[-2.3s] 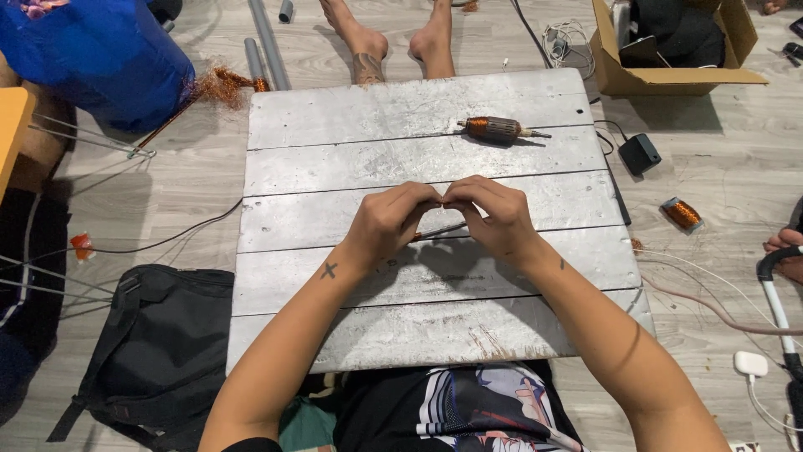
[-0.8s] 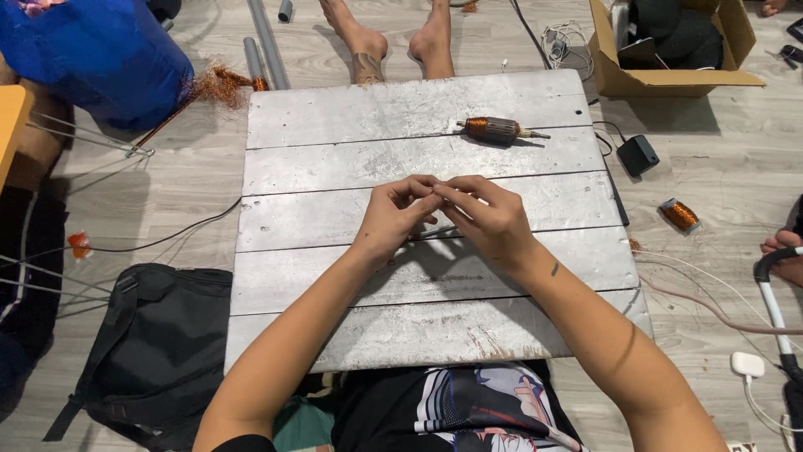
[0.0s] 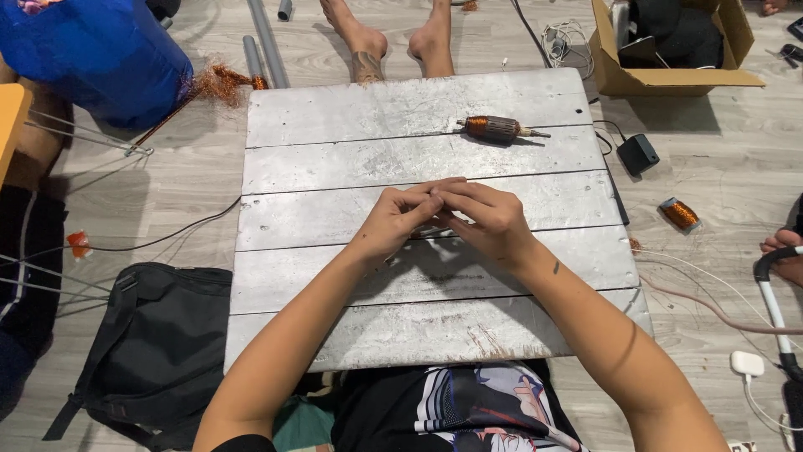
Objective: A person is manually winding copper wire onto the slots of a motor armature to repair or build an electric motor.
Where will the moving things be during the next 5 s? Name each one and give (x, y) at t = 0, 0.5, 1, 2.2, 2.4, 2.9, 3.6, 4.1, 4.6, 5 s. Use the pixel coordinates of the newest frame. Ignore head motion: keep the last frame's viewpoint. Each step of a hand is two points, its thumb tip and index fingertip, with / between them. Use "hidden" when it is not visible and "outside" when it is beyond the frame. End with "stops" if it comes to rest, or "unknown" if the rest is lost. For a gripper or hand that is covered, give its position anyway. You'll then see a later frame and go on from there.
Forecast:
small copper wire coil: hidden hidden hidden (448, 195) (446, 198) (443, 197) (427, 214) (419, 225) stops
left hand: (445, 196)/(458, 212) (447, 210)/(459, 211) (433, 207)/(460, 207) (415, 192)/(458, 197) (420, 193)/(462, 200) (390, 168)/(419, 160) (384, 176)/(427, 159) (377, 186)/(443, 166) (373, 185)/(437, 175) (378, 183)/(442, 179)
right hand: (435, 205)/(433, 194) (433, 207)/(428, 197) (439, 202)/(434, 190) (436, 204)/(441, 175) (437, 205)/(438, 183) (439, 203)/(439, 187) (430, 220)/(425, 203) (420, 233)/(418, 216) stops

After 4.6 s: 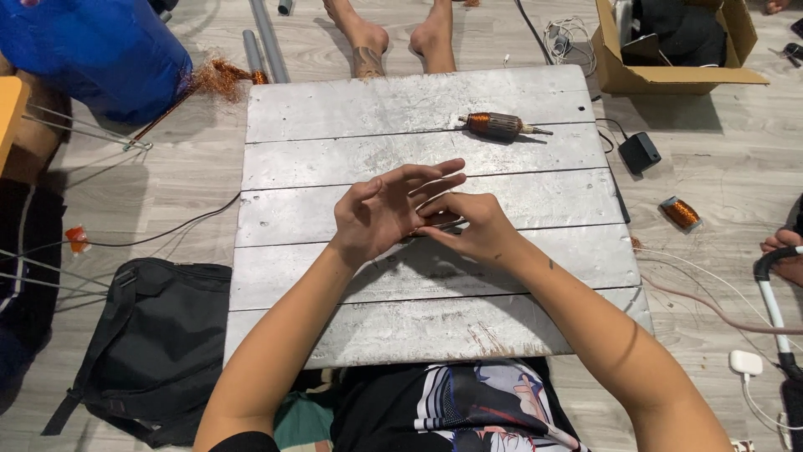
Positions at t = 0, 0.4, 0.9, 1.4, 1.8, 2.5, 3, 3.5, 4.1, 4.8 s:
small copper wire coil: (422, 222) (419, 223) (424, 226) (446, 192) (443, 196) (438, 184) (440, 189) (446, 188) (436, 194) (432, 191)
left hand: (374, 181)/(439, 171) (379, 179)/(444, 175) (380, 180)/(448, 175) (439, 204)/(437, 183) (438, 201)/(434, 187) (429, 189)/(432, 178) (432, 190)/(439, 174) (438, 198)/(446, 177) (434, 193)/(437, 179) (440, 201)/(445, 182)
right hand: (420, 228)/(424, 213) (422, 229)/(421, 216) (426, 231)/(425, 223) (443, 198)/(439, 186) (441, 201)/(434, 186) (445, 198)/(439, 184) (443, 201)/(440, 191) (446, 194)/(445, 192) (440, 201)/(430, 191) (452, 215)/(425, 196)

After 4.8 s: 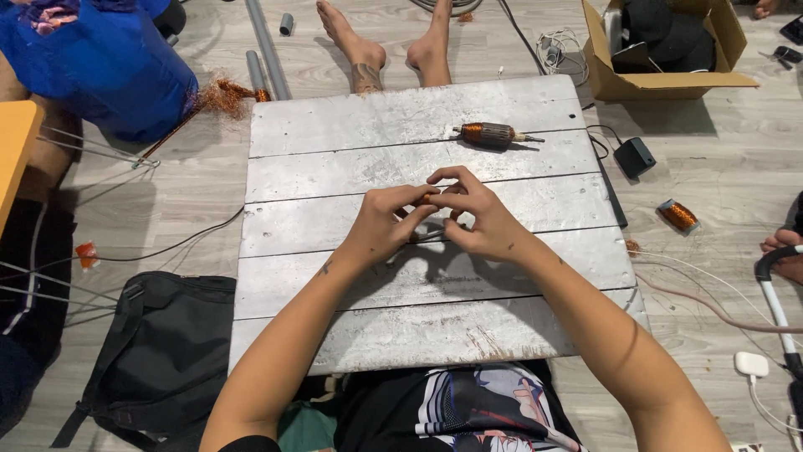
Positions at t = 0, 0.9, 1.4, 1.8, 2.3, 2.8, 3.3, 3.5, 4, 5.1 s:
left hand: (435, 208)/(440, 189) (444, 217)/(435, 163) (433, 213)/(437, 190) (435, 211)/(442, 192) (430, 202)/(439, 208) (438, 210)/(443, 194) (441, 224)/(442, 180) (432, 206)/(435, 190) (437, 204)/(438, 212) (418, 193)/(417, 198)
right hand: (448, 222)/(420, 204) (448, 230)/(416, 200) (449, 235)/(414, 204) (452, 235)/(415, 204) (450, 235)/(411, 208) (456, 239)/(417, 210) (453, 237)/(418, 215) (456, 243)/(421, 215) stops

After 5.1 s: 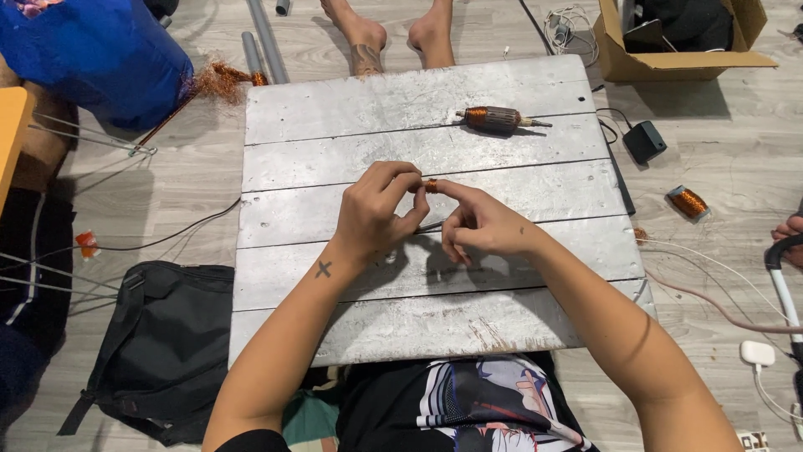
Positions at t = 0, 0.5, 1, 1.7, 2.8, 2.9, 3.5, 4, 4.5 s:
small copper wire coil: (432, 186) (429, 186) (429, 195) (440, 190) (436, 205) (433, 207) (431, 211) (447, 188) (456, 173)
left hand: (418, 182)/(418, 187) (419, 180)/(414, 188) (422, 177)/(425, 191) (448, 207)/(450, 174) (443, 213)/(454, 199) (443, 212)/(454, 203) (430, 198)/(451, 193) (419, 194)/(449, 185) (443, 193)/(461, 187)
right hand: (457, 236)/(417, 191) (451, 231)/(415, 194) (436, 215)/(417, 215) (446, 195)/(433, 206) (449, 215)/(426, 216) (445, 224)/(416, 210) (449, 214)/(416, 212) (447, 198)/(436, 209) (459, 180)/(439, 189)

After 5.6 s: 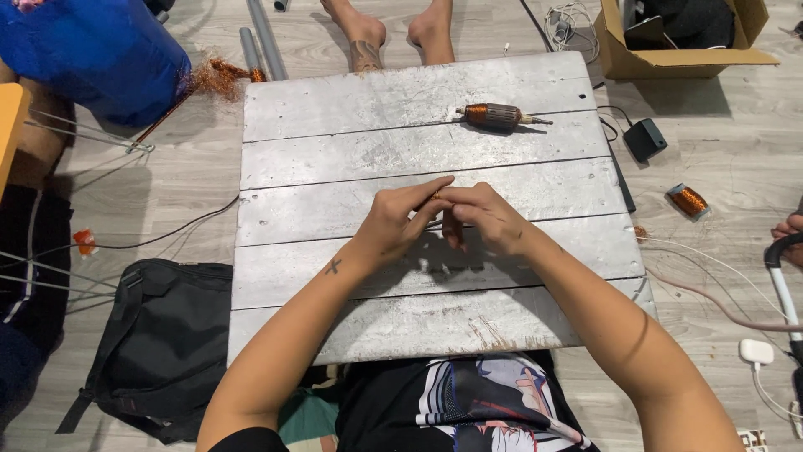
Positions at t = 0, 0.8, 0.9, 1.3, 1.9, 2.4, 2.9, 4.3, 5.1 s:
small copper wire coil: hidden hidden hidden (444, 187) (437, 195) (430, 208) (447, 177) hidden hidden
left hand: (444, 199)/(452, 176) (439, 197)/(451, 178) (440, 185)/(453, 176) (439, 187)/(442, 175) (440, 195)/(439, 216) (436, 190)/(418, 231) (429, 197)/(444, 167) (437, 199)/(426, 239) (440, 190)/(447, 180)
right hand: (452, 208)/(425, 216) (446, 189)/(430, 200) (447, 187)/(431, 201) (446, 194)/(429, 202) (443, 207)/(423, 208) (433, 217)/(430, 234) (453, 177)/(439, 202) (433, 224)/(432, 233) (441, 197)/(445, 225)

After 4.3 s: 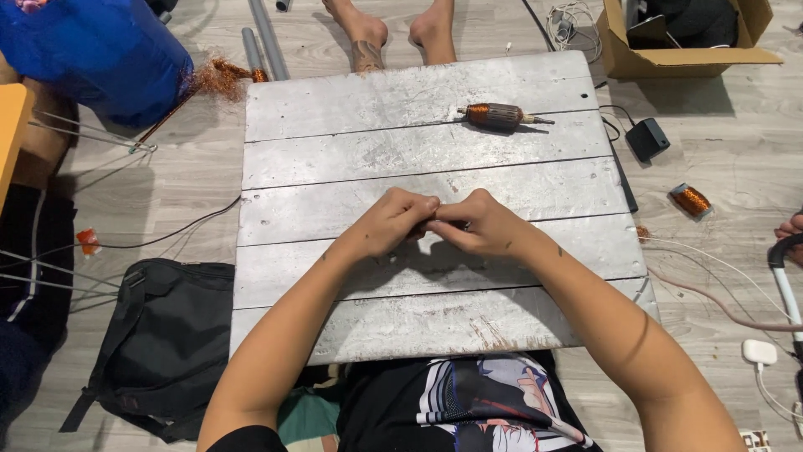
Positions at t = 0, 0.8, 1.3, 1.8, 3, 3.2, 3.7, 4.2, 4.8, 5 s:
small copper wire coil: hidden hidden hidden hidden (434, 192) (435, 193) (432, 193) (429, 193) (421, 180) (429, 194)
left hand: (436, 197)/(425, 238) (439, 188)/(447, 178) (445, 197)/(441, 183) (442, 199)/(437, 236) (440, 194)/(443, 189) (437, 193)/(440, 202) (439, 194)/(445, 171) (437, 197)/(442, 196) (422, 186)/(428, 176) (434, 205)/(439, 198)
right hand: (433, 222)/(432, 232) (441, 196)/(445, 224) (438, 208)/(446, 230) (439, 226)/(433, 232) (443, 199)/(424, 210) (440, 208)/(420, 200) (439, 192)/(435, 213) (443, 207)/(415, 194) (450, 188)/(439, 164) (432, 201)/(423, 179)

